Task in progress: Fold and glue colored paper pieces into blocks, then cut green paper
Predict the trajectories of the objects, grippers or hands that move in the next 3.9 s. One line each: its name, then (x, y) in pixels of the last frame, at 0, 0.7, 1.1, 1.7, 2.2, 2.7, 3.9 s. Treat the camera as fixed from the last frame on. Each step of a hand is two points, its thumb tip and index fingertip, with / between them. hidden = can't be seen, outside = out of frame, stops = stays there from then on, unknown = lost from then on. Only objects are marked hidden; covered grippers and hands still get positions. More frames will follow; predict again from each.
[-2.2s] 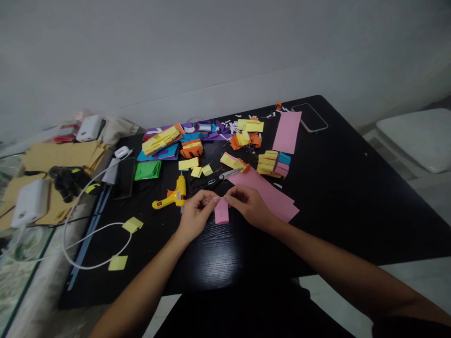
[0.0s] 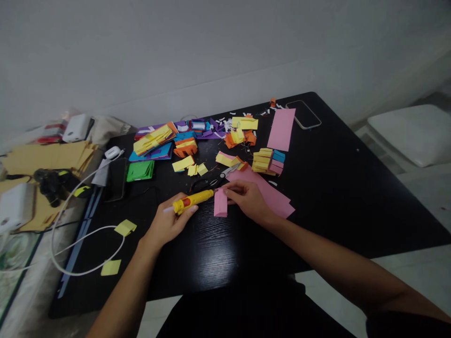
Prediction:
folded pink paper block: (221, 203) (220, 204) (220, 203) (220, 201) (224, 205) (221, 216) (219, 210)
yellow hot glue gun: (192, 200) (193, 201) (193, 200) (174, 195) (170, 186) (182, 191) (190, 194)
left hand: (195, 206)/(190, 211) (195, 206)/(189, 212) (195, 207)/(194, 206) (180, 197)/(179, 194) (175, 190)/(172, 190) (194, 195)/(188, 196) (210, 200)/(204, 202)
right hand: (220, 190)/(220, 189) (220, 192)/(221, 190) (220, 191)/(221, 189) (222, 190)/(222, 186) (221, 192)/(223, 189) (216, 204)/(217, 200) (212, 219)/(216, 200)

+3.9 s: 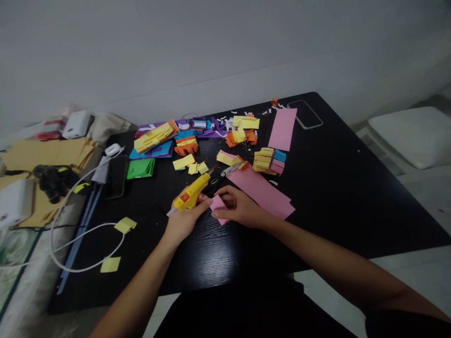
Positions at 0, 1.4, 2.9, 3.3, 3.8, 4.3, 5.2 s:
folded pink paper block: (219, 208) (221, 192) (216, 193) (215, 202) (216, 217) (220, 216) (222, 215)
yellow hot glue gun: (191, 192) (202, 204) (187, 203) (188, 193) (193, 194) stops
left hand: (211, 199)/(204, 201) (212, 205)/(199, 212) (201, 200)/(196, 200) (207, 193)/(204, 192) (214, 199)/(207, 200) (214, 201)/(207, 202) (215, 203)/(205, 202)
right hand: (212, 218)/(216, 198) (223, 188)/(221, 183) (223, 190)/(222, 184) (222, 194)/(220, 189) (217, 203)/(214, 200) (217, 202)/(219, 197) (215, 203)/(216, 204)

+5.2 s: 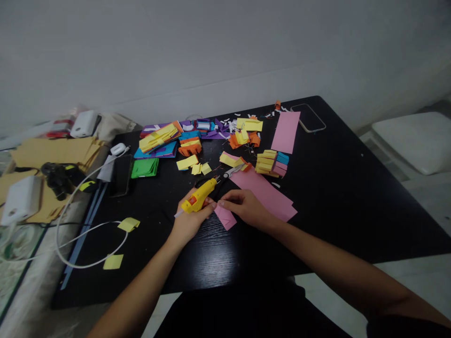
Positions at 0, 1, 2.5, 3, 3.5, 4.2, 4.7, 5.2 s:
folded pink paper block: (225, 216) (221, 209) (216, 211) (221, 200) (224, 198) (224, 197) (220, 205) (221, 210)
yellow hot glue gun: (198, 196) (186, 194) (197, 198) (190, 196) (202, 202) (203, 202) (193, 194) (195, 196)
left hand: (218, 203)/(208, 202) (208, 195)/(200, 197) (217, 203)/(206, 201) (206, 195)/(203, 198) (215, 202)/(200, 215) (214, 202)/(201, 213) (215, 198)/(206, 198) (221, 205)/(208, 202)
right hand: (218, 204)/(219, 205) (221, 195)/(220, 200) (220, 202)/(219, 196) (226, 190)/(223, 188) (227, 187)/(225, 186) (230, 189)/(225, 186) (225, 195)/(222, 192) (223, 198)/(218, 197)

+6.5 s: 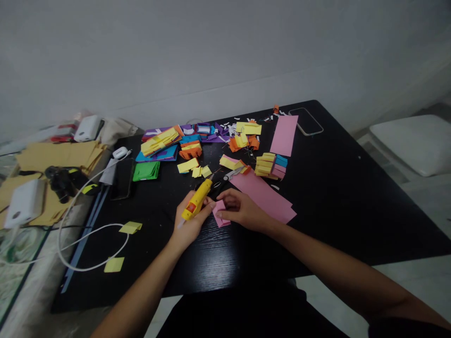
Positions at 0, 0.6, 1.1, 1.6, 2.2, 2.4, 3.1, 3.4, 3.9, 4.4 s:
folded pink paper block: (221, 213) (214, 193) (218, 190) (222, 190) (221, 191) (221, 191) (221, 200) (218, 202) (216, 219) (219, 221)
yellow hot glue gun: (197, 200) (181, 195) (188, 199) (207, 211) (207, 209) (207, 209) (203, 209) (188, 199) (195, 198) (198, 200)
left hand: (217, 203)/(205, 204) (204, 194)/(194, 197) (205, 195)/(201, 196) (218, 212)/(207, 217) (217, 208)/(202, 218) (217, 208)/(202, 217) (214, 207)/(200, 217) (202, 197)/(199, 199) (216, 202)/(207, 204) (216, 206)/(207, 205)
right hand: (216, 217)/(218, 201) (223, 197)/(229, 189) (225, 192)/(231, 186) (227, 189)/(227, 185) (224, 194)/(225, 186) (224, 194)/(225, 186) (224, 196)/(226, 188) (224, 198)/(224, 190) (219, 206)/(217, 204) (218, 208)/(220, 199)

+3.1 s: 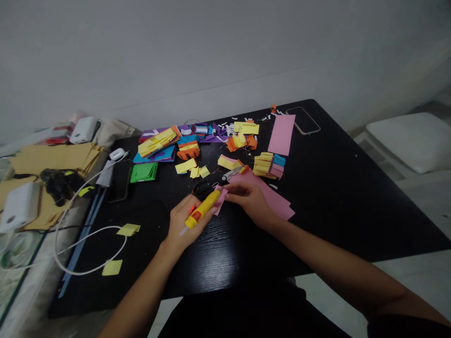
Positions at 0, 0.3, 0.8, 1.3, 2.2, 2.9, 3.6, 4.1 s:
folded pink paper block: (220, 200) (217, 203) (214, 220) (217, 222) (216, 217) (219, 207) (220, 202) (217, 214)
yellow hot glue gun: (202, 209) (186, 200) (194, 199) (197, 201) (193, 200) (174, 195) (175, 195) (169, 199)
left hand: (213, 208)/(199, 218) (201, 198)/(198, 199) (214, 203)/(206, 205) (214, 206)/(205, 206) (212, 204)/(202, 205) (183, 200)/(173, 198) (171, 204)/(169, 193) (218, 199)/(215, 205)
right hand: (222, 196)/(224, 189) (222, 198)/(223, 190) (217, 207)/(215, 205) (216, 208)/(218, 199) (212, 217)/(216, 217) (216, 208)/(221, 207) (221, 203)/(218, 201) (215, 213)/(217, 207)

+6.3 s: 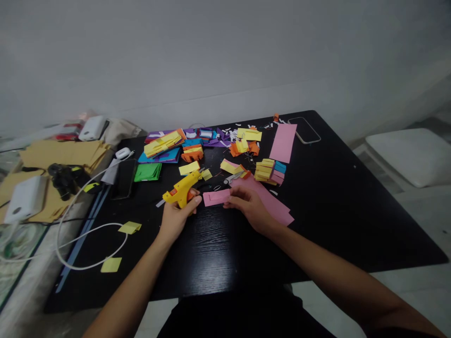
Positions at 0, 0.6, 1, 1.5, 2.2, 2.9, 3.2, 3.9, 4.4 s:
folded pink paper block: (216, 197) (223, 215) (230, 199) (228, 201) (228, 204) (230, 199) (232, 196) (230, 198) (229, 198)
yellow hot glue gun: (182, 190) (198, 201) (190, 196) (200, 203) (202, 205) (200, 203) (195, 200) (169, 200) (172, 206)
left hand: (200, 196)/(195, 195) (217, 209)/(208, 207) (199, 199)/(194, 204) (208, 206)/(197, 214) (211, 207)/(199, 217) (208, 205)/(202, 212) (202, 203)/(193, 211) (161, 210)/(164, 197) (196, 168)/(195, 167)
right hand: (225, 198)/(228, 197) (216, 210)/(217, 210) (226, 194)/(227, 195) (225, 195)/(228, 195) (224, 195)/(225, 196) (229, 190)/(230, 191) (232, 187)/(231, 187) (229, 190)/(234, 193) (227, 190)/(232, 194)

